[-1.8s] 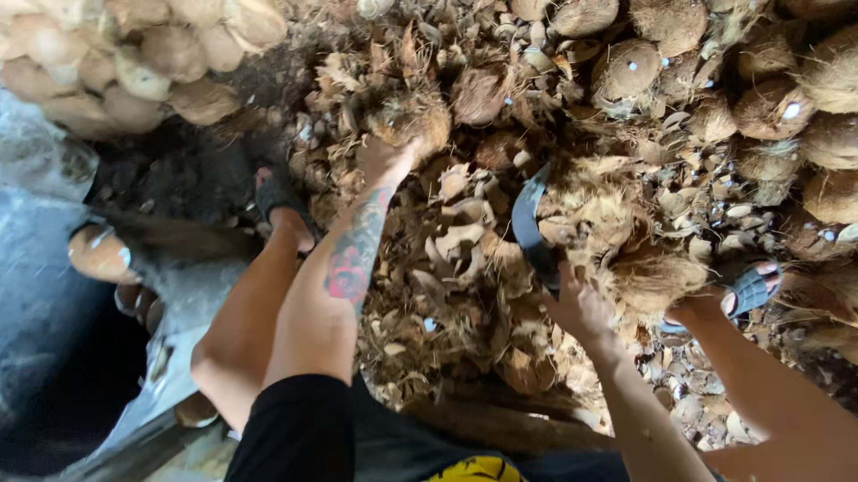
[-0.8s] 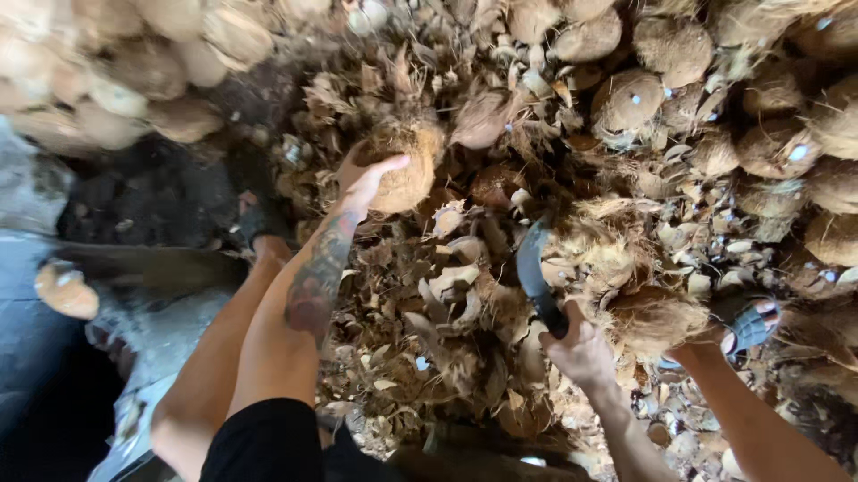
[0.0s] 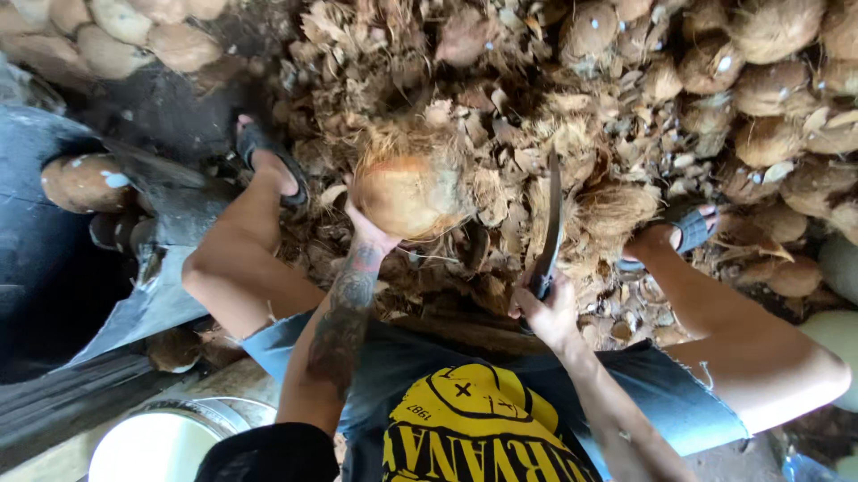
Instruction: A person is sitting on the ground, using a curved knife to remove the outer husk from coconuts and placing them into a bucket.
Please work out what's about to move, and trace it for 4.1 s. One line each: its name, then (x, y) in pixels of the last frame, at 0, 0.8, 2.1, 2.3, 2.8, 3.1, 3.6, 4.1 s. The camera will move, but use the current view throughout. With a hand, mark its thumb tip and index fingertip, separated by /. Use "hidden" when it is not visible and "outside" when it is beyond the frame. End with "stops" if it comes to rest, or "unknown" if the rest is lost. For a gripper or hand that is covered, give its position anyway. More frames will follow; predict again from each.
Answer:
brown coconut: (408, 185) (425, 193) (425, 201) (416, 194) (419, 194) (415, 195) (405, 179) (444, 228)
curved knife: (551, 230) (497, 267) (665, 305) (489, 261) (515, 272) (534, 240) (494, 267) (511, 152)
left hand: (343, 186)/(384, 169) (379, 192)/(392, 186) (385, 194)/(403, 191) (362, 187)/(392, 176) (365, 193)/(399, 185) (367, 191)/(400, 185) (376, 193)/(397, 183) (350, 233)/(357, 214)
right hand: (519, 302)/(519, 298) (481, 329)/(490, 350) (522, 354)/(529, 356) (498, 311)/(497, 324) (500, 297)/(505, 321) (512, 340)/(512, 357) (506, 321)/(505, 326) (506, 207)/(532, 188)

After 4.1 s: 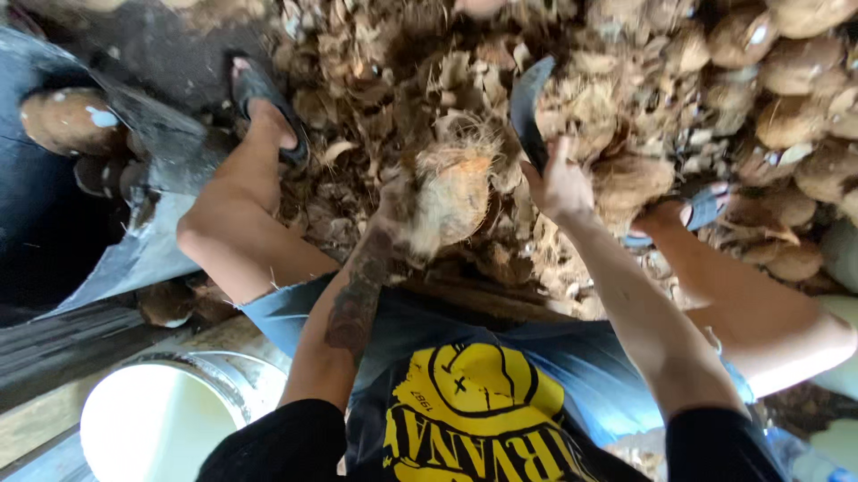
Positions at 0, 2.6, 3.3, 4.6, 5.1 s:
brown coconut: (449, 195) (448, 180) (455, 158) (431, 171) (455, 149)
curved knife: (527, 118) (532, 165) stops
left hand: (351, 195)/(359, 175) (411, 171)/(450, 163) (401, 170)/(442, 157) (434, 181)/(434, 195) (405, 151)/(434, 142)
right hand: (517, 176)/(545, 158) outside (441, 176)/(459, 164) (700, 84)/(613, 79) (568, 73)/(565, 56)

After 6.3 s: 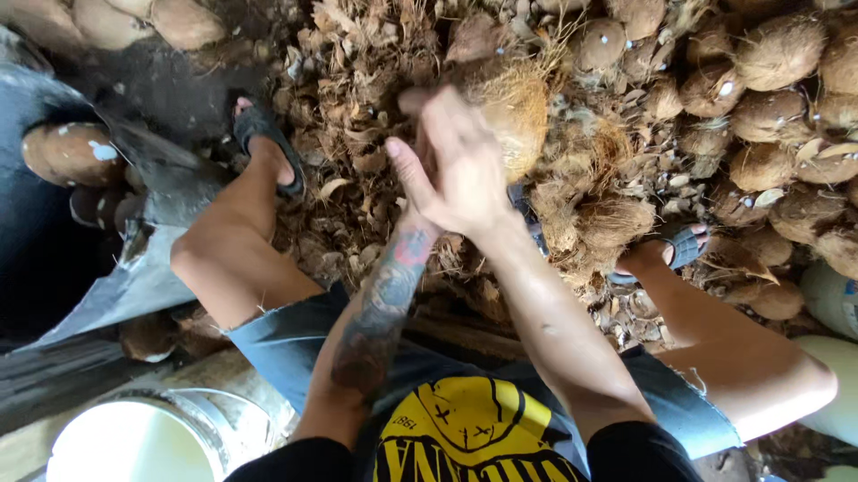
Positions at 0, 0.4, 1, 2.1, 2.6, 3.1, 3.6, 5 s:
brown coconut: (501, 120) (465, 188) (460, 223) (462, 230) (510, 215) (454, 233) (465, 233) (400, 236)
left hand: (441, 161)/(463, 145) (456, 197)/(461, 189) (424, 210)/(454, 224) (491, 222)/(522, 192) (464, 193)/(484, 201) (454, 199)/(451, 196) (461, 202)/(458, 202) (364, 217)/(385, 206)
right hand: (400, 153)/(412, 135) (536, 135)/(515, 180) (670, 83)/(682, 90) (610, 101)/(546, 173) (779, 93)/(715, 89) (454, 234)/(459, 219) (509, 175)/(499, 181) (511, 241)/(519, 259)

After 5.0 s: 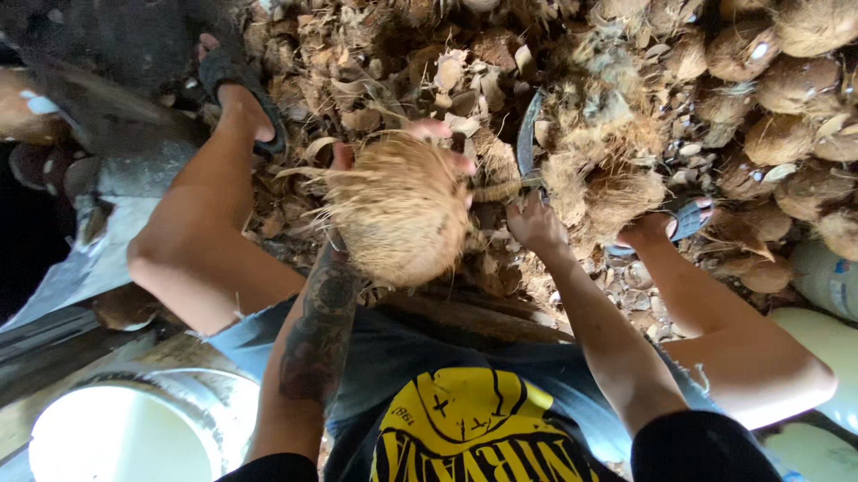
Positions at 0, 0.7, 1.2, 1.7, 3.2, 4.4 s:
brown coconut: (397, 208) (368, 194) (365, 187) (391, 198) (405, 207) (427, 204)
curved knife: (527, 145) (523, 188) (522, 228) outside outside outside
left hand: (356, 186)/(380, 174) (319, 192)/(349, 165) (309, 177)/(342, 156) (350, 176)/(378, 169) (386, 180)/(393, 176) (404, 226)/(398, 164)
right hand: (514, 213)/(521, 233) (521, 217)/(539, 198) (523, 223)/(532, 206) (474, 338)/(468, 336) (478, 363)/(481, 371) (491, 407)/(488, 402)

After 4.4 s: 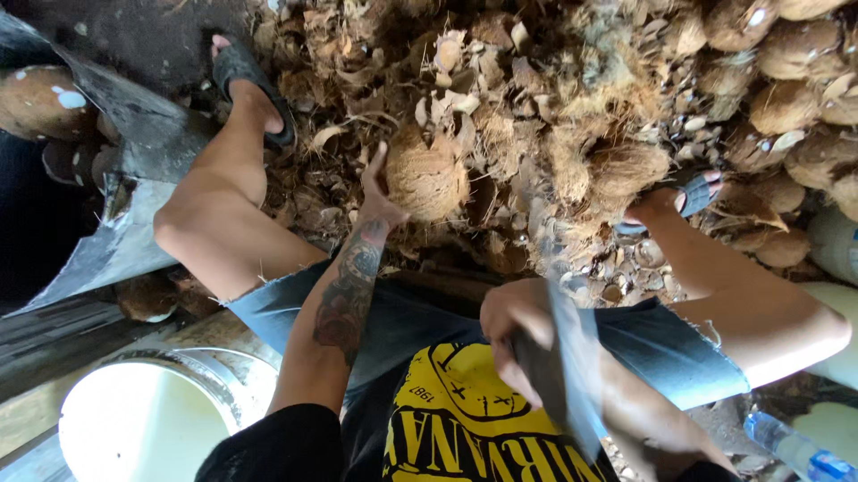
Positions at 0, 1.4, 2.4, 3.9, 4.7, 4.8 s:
brown coconut: (425, 177) (414, 190) (424, 181) (398, 174) (399, 171) (405, 177)
curved knife: (566, 355) (462, 208) (447, 241) (477, 236) (524, 231) (606, 260)
left hand: (403, 197)/(395, 141) (405, 141)/(390, 156) (390, 150)/(407, 156) (350, 162)/(388, 146) (353, 150)/(381, 142) (353, 154)/(386, 149)
right hand: (491, 350)/(488, 344) (484, 281)/(480, 276) (481, 300)/(477, 289) (481, 296)/(490, 306) (486, 297)/(489, 303) (506, 320)/(508, 323)

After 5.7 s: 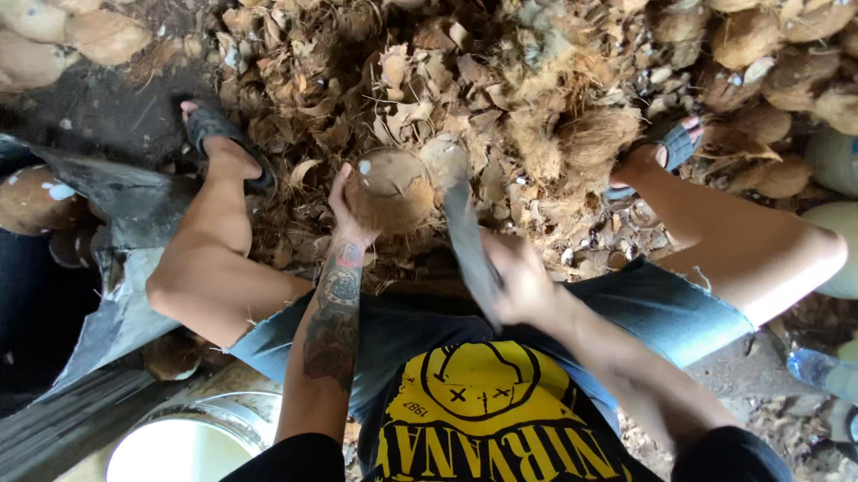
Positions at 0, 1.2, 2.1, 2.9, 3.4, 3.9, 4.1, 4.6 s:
brown coconut: (391, 191) (391, 188) (388, 180) (386, 174) (389, 175) (382, 170) (386, 173) (392, 180)
curved knife: (469, 248) (602, 237) (458, 215) (441, 203) (503, 236) (461, 191) (520, 134) (698, 369)
left hand: (344, 175)/(370, 172) (355, 175)/(371, 172) (350, 171)/(352, 163) (358, 156)/(367, 161) (358, 154)/(366, 162) (350, 168)/(353, 154) (339, 166)/(369, 149) (341, 176)/(381, 162)
right hand: (469, 288)/(465, 276) (477, 284)/(479, 293) (471, 282)/(482, 296) (486, 294)/(490, 283) (466, 275)/(470, 275) (448, 275)/(450, 294) (472, 280)/(471, 286) (531, 301)/(539, 304)

